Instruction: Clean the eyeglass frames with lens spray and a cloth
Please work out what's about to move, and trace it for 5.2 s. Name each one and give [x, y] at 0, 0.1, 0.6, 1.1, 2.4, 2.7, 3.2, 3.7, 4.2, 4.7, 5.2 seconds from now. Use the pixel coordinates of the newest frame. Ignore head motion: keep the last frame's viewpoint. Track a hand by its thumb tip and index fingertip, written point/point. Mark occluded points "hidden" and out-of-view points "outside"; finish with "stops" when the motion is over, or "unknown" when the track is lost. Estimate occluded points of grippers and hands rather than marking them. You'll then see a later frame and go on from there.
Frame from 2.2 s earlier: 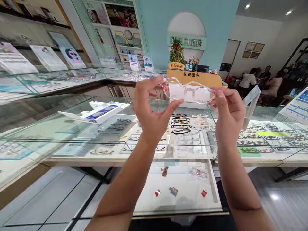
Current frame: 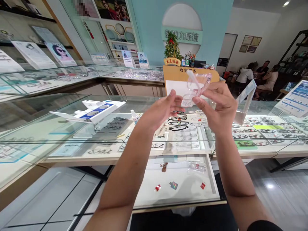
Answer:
clear pink eyeglasses: [197, 87] [203, 85] [195, 123] [193, 124] [196, 126] stops
clear gray eyeglasses: [197, 120] [197, 120] [197, 120] [197, 120] [195, 119] [195, 114] [188, 122] [180, 128] [179, 127] [176, 131] [176, 132]
left hand: [177, 88]/[181, 101] [171, 89]/[171, 98] [159, 117]/[159, 117] [160, 117]/[159, 117] [160, 116]/[160, 116] [157, 115]/[156, 115] [169, 121]/[167, 123] [177, 130]/[171, 131] [179, 128]/[170, 134] [176, 132]/[174, 132] [179, 135]/[176, 135]
right hand: [193, 95]/[193, 92] [197, 92]/[200, 90] [202, 129]/[203, 127] [203, 129]/[203, 128] [201, 121]/[200, 122] [200, 115]/[198, 116] [191, 128]/[185, 124] [184, 133]/[178, 131] [185, 132]/[178, 129] [182, 137]/[174, 132] [179, 133]/[181, 133]

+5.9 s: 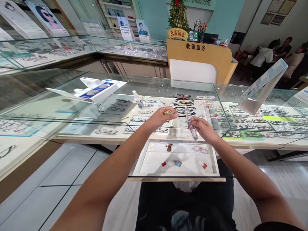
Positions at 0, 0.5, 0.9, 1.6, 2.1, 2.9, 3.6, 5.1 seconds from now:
clear gray eyeglasses: [191, 123] [191, 123] [196, 115] [188, 121] [186, 114] [201, 104] [190, 119] [189, 120]
small white spray bottle: [138, 100] [138, 100] [138, 100] [138, 100] [138, 100] [137, 95] [173, 114] [175, 117]
left hand: [180, 117]/[171, 116] [169, 109]/[164, 109] [174, 113]/[169, 113] [185, 122]/[181, 120] [178, 109]/[172, 109] [148, 100]/[142, 98] [173, 106]/[176, 116] [180, 108]/[176, 121]
right hand: [191, 123]/[191, 125] [191, 121]/[192, 122] [195, 116]/[196, 118] [188, 120]/[189, 123] [201, 111]/[201, 112] [202, 103]/[205, 109] [183, 116]/[188, 118] [184, 117]/[188, 119]

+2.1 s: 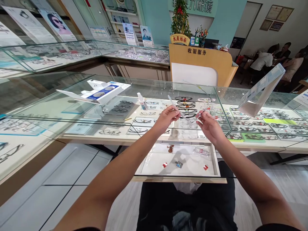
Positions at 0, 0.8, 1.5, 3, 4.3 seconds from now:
clear gray eyeglasses: [188, 116] [202, 105] [191, 120] [190, 121] [196, 116]
small white spray bottle: [142, 101] [141, 97] [177, 114] [178, 117] [139, 102]
left hand: [180, 110]/[175, 111] [151, 101]/[145, 99] [176, 107]/[178, 117] [182, 109]/[178, 122] [143, 99]/[130, 91]
right hand: [202, 113]/[202, 114] [204, 104]/[206, 111] [185, 117]/[190, 119] [186, 118]/[190, 121] [192, 113]/[195, 116]

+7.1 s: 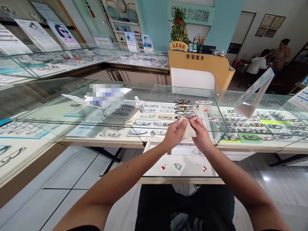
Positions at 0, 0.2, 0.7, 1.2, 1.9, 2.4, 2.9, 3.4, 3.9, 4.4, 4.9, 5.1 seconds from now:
clear gray eyeglasses: [190, 117] [192, 110] [205, 60] [202, 65] [202, 71] [200, 78] [190, 93] [184, 97] [193, 95] [195, 86] [198, 84] [199, 85]
beige cleaning cloth: [187, 128] [191, 125] [201, 83] [202, 91] [201, 93] [185, 97] [178, 87] [176, 85] [185, 93] [172, 82] [161, 96] [163, 100]
left hand: [189, 119]/[186, 127] [192, 112]/[184, 124] [207, 63]/[204, 70] [210, 85]/[205, 80] [209, 79]/[203, 84] [179, 71]/[181, 87] [186, 79]/[182, 83] [186, 66]/[178, 81] [202, 87]/[186, 79] [167, 58]/[171, 75] [170, 75]/[165, 83] [177, 83]/[170, 71]
right hand: [189, 119]/[192, 124] [191, 111]/[197, 115] [205, 59]/[201, 72] [204, 59]/[204, 76] [202, 68]/[206, 82] [198, 74]/[204, 83] [190, 89]/[194, 98] [186, 89]/[189, 100] [193, 87]/[194, 100] [196, 81]/[199, 95] [199, 75]/[201, 92] [200, 76]/[203, 94]

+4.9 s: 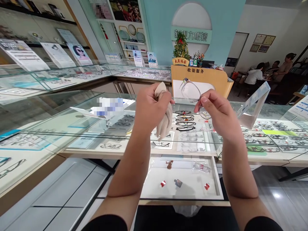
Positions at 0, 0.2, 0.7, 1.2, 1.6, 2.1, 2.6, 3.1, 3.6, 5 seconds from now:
clear gray eyeglasses: [198, 101] [199, 101] [201, 104] [192, 86] [192, 85] [192, 83] [192, 83] [191, 84] [192, 85] [188, 84]
beige cleaning cloth: [164, 112] [165, 116] [171, 127] [168, 121] stops
left hand: [173, 91]/[167, 99] [179, 99]/[172, 89] [196, 110]/[186, 86] [185, 95]/[167, 75] [183, 94]/[163, 72] [184, 93]/[163, 73] [182, 96]/[167, 78] [184, 94]/[165, 80] [183, 95]/[165, 78] [181, 94]/[166, 77]
right hand: [199, 93]/[201, 108] [200, 95]/[203, 109] [200, 98]/[203, 110] [203, 101]/[209, 81] [206, 102]/[211, 80] [205, 100]/[213, 80] [206, 97]/[215, 77] [206, 98]/[212, 79] [206, 97]/[211, 79] [201, 98]/[213, 78]

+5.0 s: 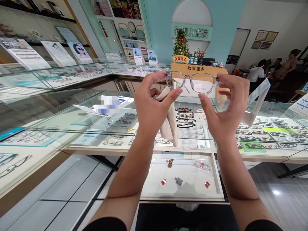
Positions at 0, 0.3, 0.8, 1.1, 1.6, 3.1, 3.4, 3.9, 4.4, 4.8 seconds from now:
beige cleaning cloth: [169, 117] [170, 117] [168, 114] [169, 115] [169, 118] [169, 119] [168, 117] [167, 112] [170, 118] [164, 106]
left hand: [181, 90]/[166, 73] [183, 89]/[166, 72] [183, 91]/[161, 70] [181, 90]/[162, 71] [185, 91]/[166, 74] [181, 88]/[163, 77] [183, 87]/[160, 77] [180, 87]/[158, 72] [184, 88]/[165, 72] [180, 90]/[157, 68]
right hand: [200, 94]/[212, 73] [201, 94]/[211, 74] [203, 95]/[210, 76] [203, 95]/[211, 77] [204, 94]/[214, 76] [206, 91]/[213, 79] [205, 92]/[209, 82] [204, 93]/[208, 81] [205, 91]/[216, 75] [213, 90]/[213, 74]

